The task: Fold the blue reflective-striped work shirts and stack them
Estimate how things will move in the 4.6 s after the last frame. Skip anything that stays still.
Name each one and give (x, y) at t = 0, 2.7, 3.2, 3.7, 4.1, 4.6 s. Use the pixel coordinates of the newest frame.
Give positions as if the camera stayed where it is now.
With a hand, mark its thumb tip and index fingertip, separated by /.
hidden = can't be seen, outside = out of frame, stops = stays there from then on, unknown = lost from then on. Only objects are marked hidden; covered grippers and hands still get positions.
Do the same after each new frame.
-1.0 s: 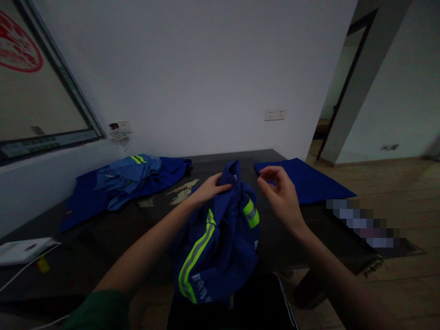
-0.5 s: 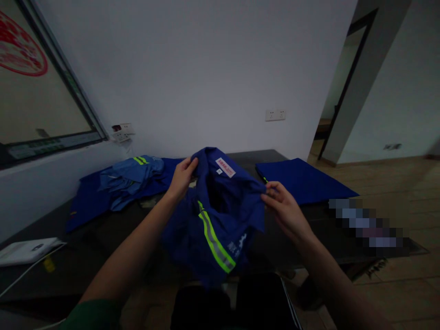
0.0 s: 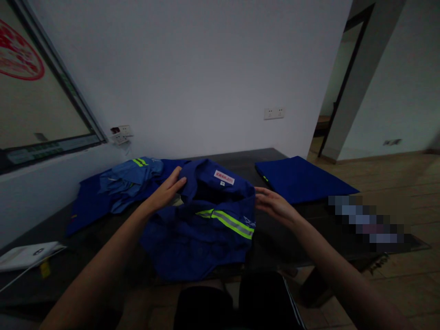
dark blue reflective-striped work shirt: (203, 225) hidden hidden (321, 259) (268, 232) (263, 230)

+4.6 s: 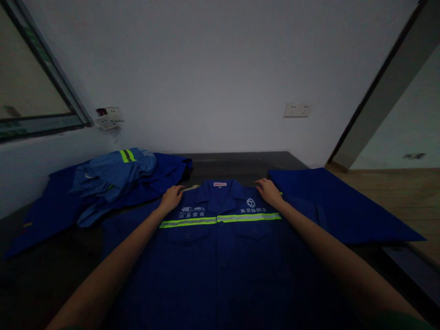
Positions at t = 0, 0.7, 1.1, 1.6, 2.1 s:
dark blue reflective-striped work shirt: (219, 257) (218, 253) (219, 252) (216, 234) (216, 236)
left hand: (183, 191)/(187, 187) (187, 188)/(188, 187) (190, 187)/(189, 189) (191, 175)/(192, 172) (196, 192)/(196, 184)
right hand: (256, 187)/(254, 184) (244, 186)/(243, 186) (243, 181)/(244, 183) (240, 170)/(240, 171) (237, 184)/(238, 178)

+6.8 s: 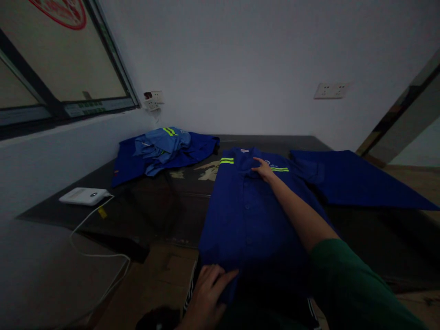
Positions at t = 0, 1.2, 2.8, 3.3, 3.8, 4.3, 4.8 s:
dark blue reflective-striped work shirt: (258, 215) (256, 216) (259, 220) (259, 213) (254, 204) (255, 201) (254, 201)
left hand: (211, 302)/(237, 272) (216, 290)/(234, 271) (213, 282)/(211, 269) (202, 227)/(208, 227) (229, 149)/(230, 150) (233, 155)/(231, 158) (232, 155)/(232, 154)
right hand: (251, 169)/(251, 159) (247, 167)/(247, 155) (253, 171)/(251, 160) (254, 175)/(252, 164) (254, 172)/(252, 165) (255, 179)/(255, 167) (262, 176)/(261, 170)

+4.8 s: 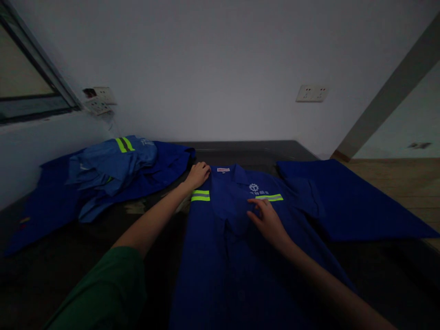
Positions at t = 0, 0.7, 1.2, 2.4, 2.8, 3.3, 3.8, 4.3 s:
dark blue reflective-striped work shirt: (241, 243) (240, 245) (242, 257) (242, 259) (241, 261) stops
left hand: (209, 174)/(210, 172) (212, 186)/(208, 177) (209, 189)/(211, 181) (218, 203)/(223, 203) (220, 222)/(223, 217) (223, 219)/(223, 221) (222, 220)/(220, 201) (213, 194)/(213, 184)
right hand: (249, 210)/(246, 200) (247, 196)/(245, 193) (227, 216)/(221, 207) (227, 219)/(223, 224) (225, 228)/(227, 225) (229, 231)/(225, 232) (228, 236)/(220, 227) (228, 239)/(220, 228)

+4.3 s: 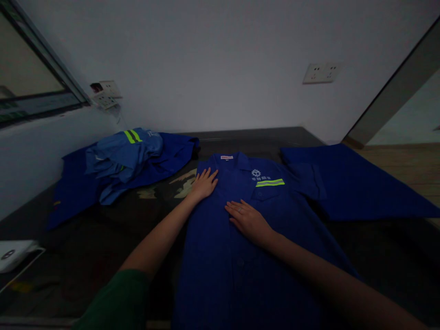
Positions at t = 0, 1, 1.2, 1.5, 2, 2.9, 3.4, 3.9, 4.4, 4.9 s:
dark blue reflective-striped work shirt: (241, 238) (240, 235) (242, 236) (241, 239) (239, 237) (257, 243) (272, 261) (237, 259) (237, 261) (236, 264)
left hand: (217, 180)/(217, 171) (211, 171)/(206, 165) (210, 168)/(204, 164) (214, 170)/(212, 163) (212, 167)/(209, 161) (313, 197)/(327, 183) (281, 165)/(280, 162) (227, 176)/(224, 163) (220, 183)/(220, 175) (233, 267)/(250, 253)
right hand: (231, 219)/(223, 209) (218, 215)/(212, 203) (218, 215)/(212, 202) (217, 215)/(212, 202) (217, 212)/(211, 199) outside outside outside outside outside

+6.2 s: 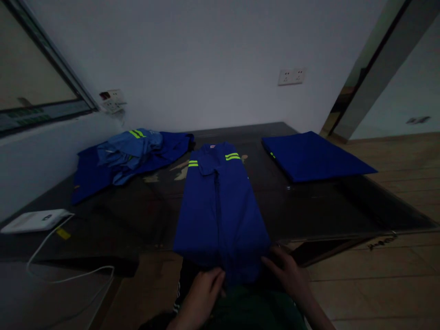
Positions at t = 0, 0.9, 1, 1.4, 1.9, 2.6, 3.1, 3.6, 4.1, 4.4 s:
dark blue reflective-striped work shirt: (220, 206) (219, 193) (219, 191) (218, 189) (218, 190) (215, 187) (217, 189) (217, 190) stops
left hand: (225, 272)/(227, 290) (207, 174)/(216, 167) (208, 173)/(216, 168) (209, 172)/(216, 168) (209, 173)/(216, 167) (208, 172)/(213, 168) (207, 171)/(216, 169) (211, 166)/(213, 168) (208, 170)/(206, 164) (220, 178)/(217, 168)
right hand: (263, 255)/(263, 255) (235, 149)/(232, 148) (231, 145)/(228, 144) (224, 144)/(227, 147) (226, 145)/(230, 147) (220, 147)/(217, 148) (222, 167)/(220, 169) (220, 170)/(217, 169) stops

